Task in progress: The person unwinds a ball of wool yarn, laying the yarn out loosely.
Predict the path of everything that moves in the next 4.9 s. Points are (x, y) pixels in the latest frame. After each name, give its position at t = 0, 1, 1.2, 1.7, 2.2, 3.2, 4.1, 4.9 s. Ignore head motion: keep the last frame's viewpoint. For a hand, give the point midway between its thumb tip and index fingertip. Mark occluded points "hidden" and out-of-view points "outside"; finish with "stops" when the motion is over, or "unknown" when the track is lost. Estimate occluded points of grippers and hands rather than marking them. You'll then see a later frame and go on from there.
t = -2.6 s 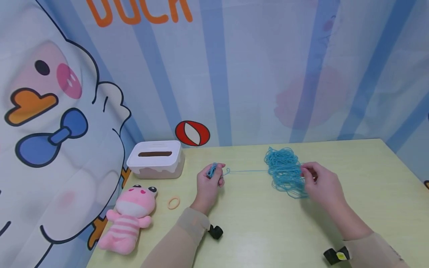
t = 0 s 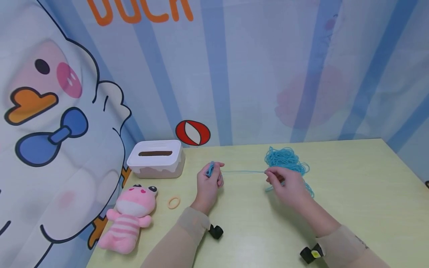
right hand: (261, 171) (293, 167) (296, 170) (293, 182) (290, 172) (239, 175) (268, 169) (294, 169)

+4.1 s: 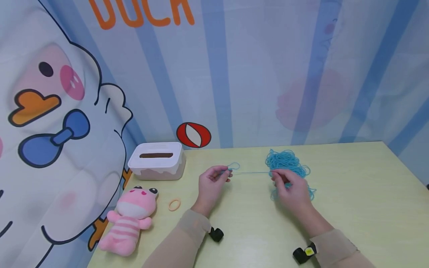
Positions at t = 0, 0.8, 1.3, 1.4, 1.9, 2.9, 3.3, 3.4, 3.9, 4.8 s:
left hand: (227, 167) (224, 163) (222, 164) (222, 164) (226, 166) (226, 167) (223, 165) (223, 164) (222, 164) (215, 163)
right hand: (268, 171) (295, 171) (299, 174) (298, 176) (286, 181) (246, 176) (259, 175) (263, 175) (274, 176) (294, 175)

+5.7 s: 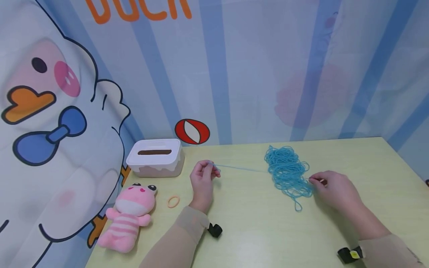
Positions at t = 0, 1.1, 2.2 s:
right hand: (301, 176) (239, 171) unknown

